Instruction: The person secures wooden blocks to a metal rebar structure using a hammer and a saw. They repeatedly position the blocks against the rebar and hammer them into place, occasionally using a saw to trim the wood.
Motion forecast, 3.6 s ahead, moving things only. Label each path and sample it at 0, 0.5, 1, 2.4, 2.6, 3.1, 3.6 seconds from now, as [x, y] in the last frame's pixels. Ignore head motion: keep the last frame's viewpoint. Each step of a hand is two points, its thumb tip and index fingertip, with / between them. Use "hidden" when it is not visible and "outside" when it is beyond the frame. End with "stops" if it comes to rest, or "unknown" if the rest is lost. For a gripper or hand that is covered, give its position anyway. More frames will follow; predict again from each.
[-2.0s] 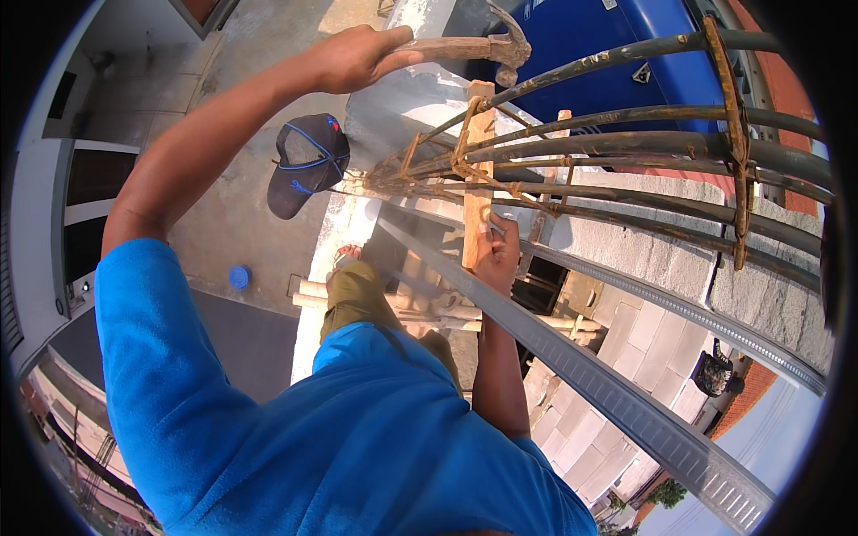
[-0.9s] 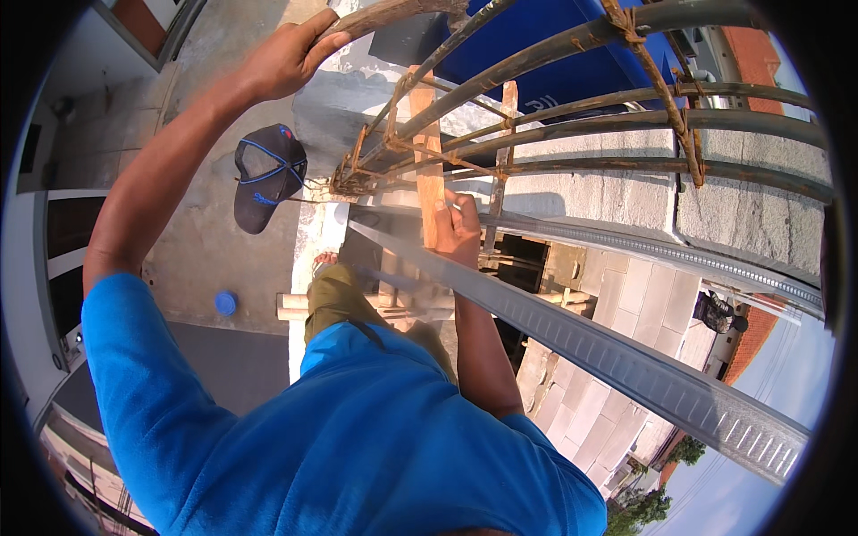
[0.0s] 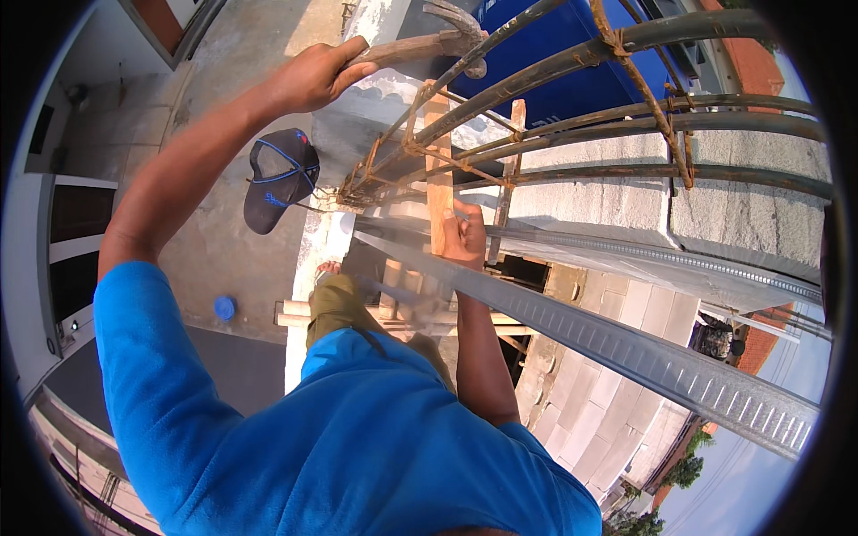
claw hammer with wooden handle: [426, 46] [418, 71] [265, 126] [488, 375] [492, 374] [503, 372] [495, 378]
long galvanized steel channel: [590, 335] [590, 335] [590, 335] [492, 300] [491, 301] [490, 295] [488, 308]
left hand: [373, 78]/[355, 71] [374, 78]/[356, 71] [274, 173]/[287, 185] [441, 227]/[394, 208] [443, 229]/[395, 207] [443, 233]/[400, 206] [441, 234]/[417, 204]
right hand: [446, 215]/[450, 206] [447, 214]/[450, 205] [465, 239]/[463, 214] [501, 349]/[500, 348] [505, 348]/[504, 347] [508, 348]/[508, 348] [501, 354]/[499, 354]

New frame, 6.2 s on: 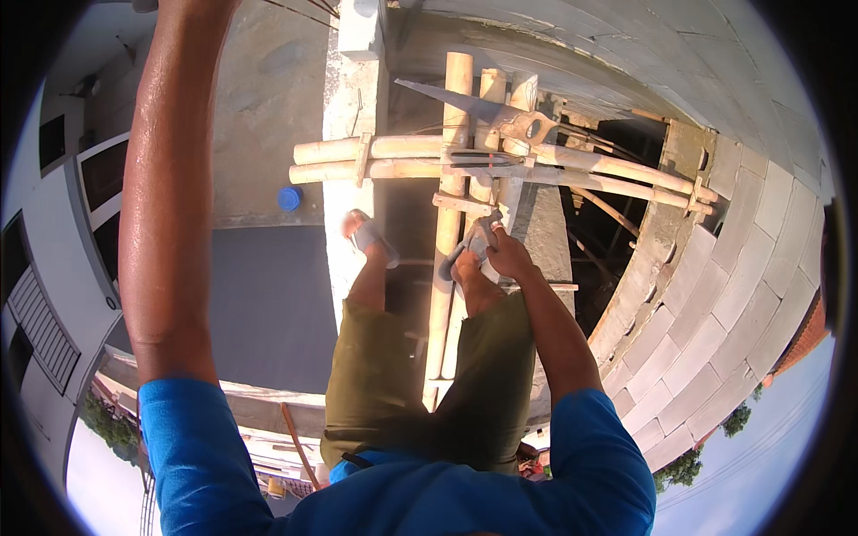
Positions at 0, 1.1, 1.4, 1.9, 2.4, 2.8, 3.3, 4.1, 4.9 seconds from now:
claw hammer with wooden handle: [488, 230] [478, 196] stops
thin piece of tie wire: hidden hidden hidden [463, 164] [394, 133] [443, 136] [463, 160] [482, 245] [599, 416]
right hand: [489, 248]/[493, 227] [488, 180]/[488, 174] [472, 165]/[473, 161] [467, 169]/[466, 163] [485, 167]/[484, 150] [481, 170]/[482, 152] [482, 161]/[474, 155] [521, 261]/[507, 253] [643, 407]/[630, 397]

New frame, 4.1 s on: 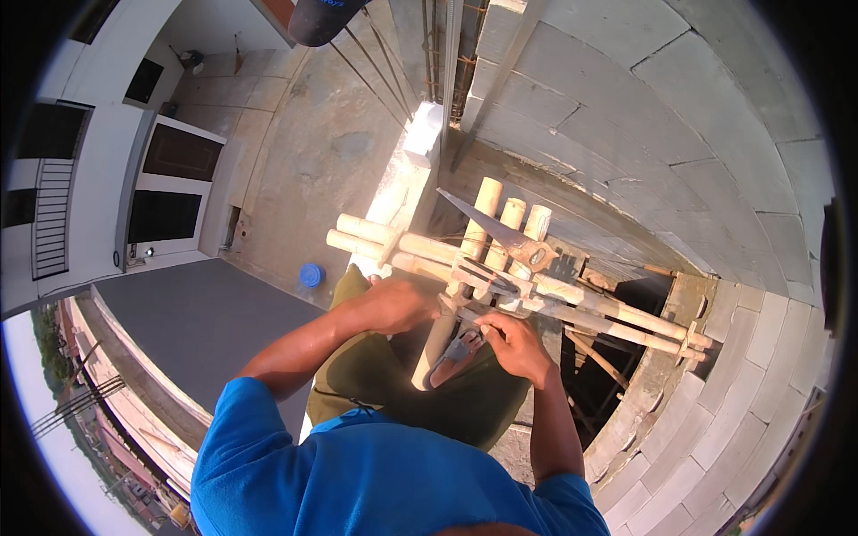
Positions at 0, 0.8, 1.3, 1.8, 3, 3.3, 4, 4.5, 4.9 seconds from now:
long galvanized steel channel: [452, 60] [452, 60] [452, 60] [452, 60] [452, 60] [452, 60] [452, 60] [452, 60] outside
thin piece of tie wire: [459, 314] [529, 467] [573, 362] outside outside outside outside outside outside
left hand: [432, 320]/[432, 319] [460, 468]/[460, 456] [504, 344]/[500, 327] outside outside outside outside outside outside
right hand: [487, 333]/[478, 327] [581, 473]/[569, 465] [614, 382]/[599, 375] unknown

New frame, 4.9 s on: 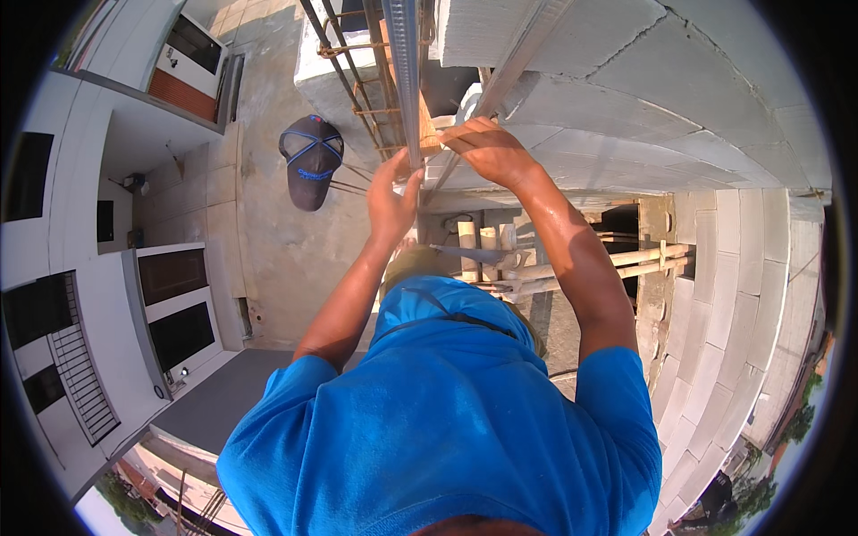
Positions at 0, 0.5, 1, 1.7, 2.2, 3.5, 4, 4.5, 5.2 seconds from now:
long galvanized steel channel: [408, 83] [373, 60] [381, 53] [402, 56] [401, 63] [376, 177] [366, 183] [399, 111] [402, 63]
black-handled wire pincers: [489, 288] [489, 288] [489, 288] [489, 288] [489, 288] [489, 288] [499, 294] [534, 228] [496, 143]
left hand: [421, 174]/[406, 155] [434, 159]/[416, 134] [439, 159]/[425, 143] [441, 157]/[430, 143] [437, 158]/[428, 143] [362, 122]/[356, 115] [335, 121]/[332, 115] [412, 157]/[393, 140] [440, 155]/[429, 139]
right hand: [463, 148]/[443, 137] [459, 148]/[450, 144] [451, 138]/[448, 139] [457, 139]/[450, 125] [462, 141]/[455, 139] [478, 291]/[481, 298] [485, 289]/[487, 295] [535, 251]/[539, 249] [522, 151]/[519, 150]

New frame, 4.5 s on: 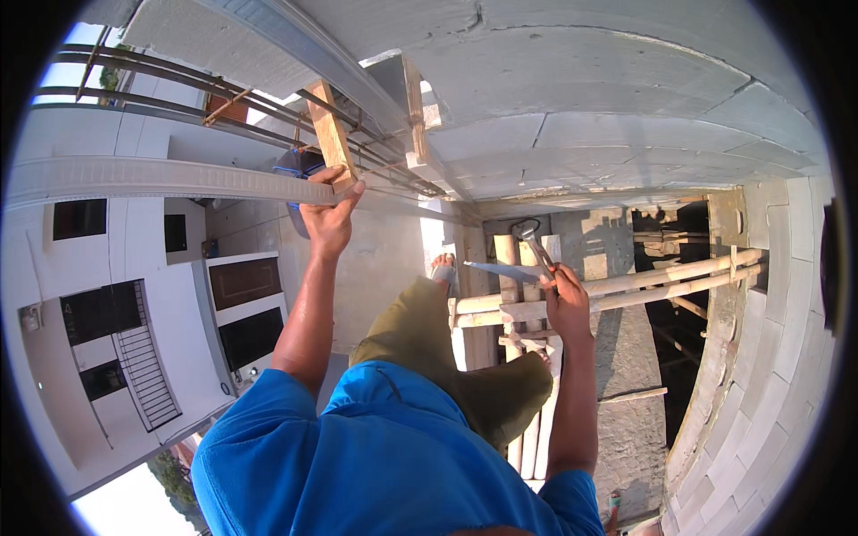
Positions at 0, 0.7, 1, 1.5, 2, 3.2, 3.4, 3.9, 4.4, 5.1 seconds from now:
long galvanized steel channel: [221, 181] [325, 87] [363, 69] [392, 60] [399, 65] [401, 72] [394, 72] [383, 79] [384, 73] [399, 64]
black-handled wire pincers: [539, 252] [429, 156] [419, 149] [427, 147] [453, 178] [447, 161] [453, 172] [447, 187] [441, 174] [445, 170]
thin piece of tie wire: hidden [373, 169] [372, 168] [386, 169] [388, 173] [380, 172] [385, 173] [395, 170] [385, 170] [385, 172]
left hand: [360, 187]/[339, 171] [391, 178]/[378, 162] [390, 179]/[375, 162] [384, 186]/[372, 165] [391, 184]/[377, 160] [390, 185]/[376, 158] [390, 184]/[373, 157] [397, 187]/[377, 157] [397, 185]/[378, 158] [386, 186]/[349, 149]
right hand: [546, 279]/[552, 277] [457, 162]/[458, 159] [454, 151]/[452, 148] [465, 148]/[459, 129] [460, 205]/[464, 168] [424, 138]/[472, 172] [433, 148]/[476, 188] [464, 227]/[475, 183] [457, 194]/[467, 167] [491, 201]/[478, 171]

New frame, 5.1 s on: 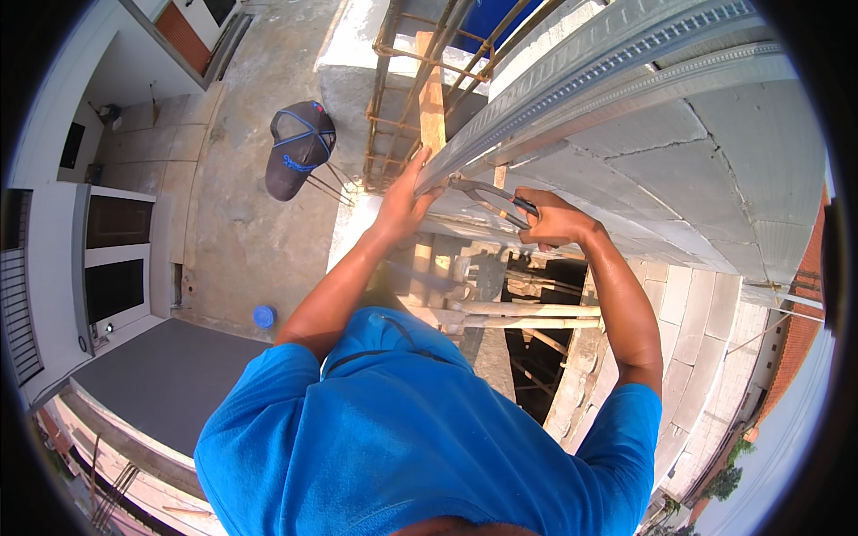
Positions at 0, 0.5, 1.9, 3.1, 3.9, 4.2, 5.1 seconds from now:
long galvanized steel channel: [507, 114] [481, 104] [512, 115] [416, 121] [443, 123] [463, 109] [489, 100]
left hand: [437, 189]/[424, 146] [431, 194]/[418, 149] [438, 191]/[422, 145] [433, 186]/[430, 148] [433, 189]/[422, 144] [423, 196]/[409, 157] [421, 192]/[417, 166]
right hand: [528, 236]/[523, 213] [507, 232]/[516, 196] [506, 221]/[511, 234] [513, 209]/[520, 199] [507, 210]/[520, 202] [509, 206]/[534, 210] [514, 206]/[528, 216]

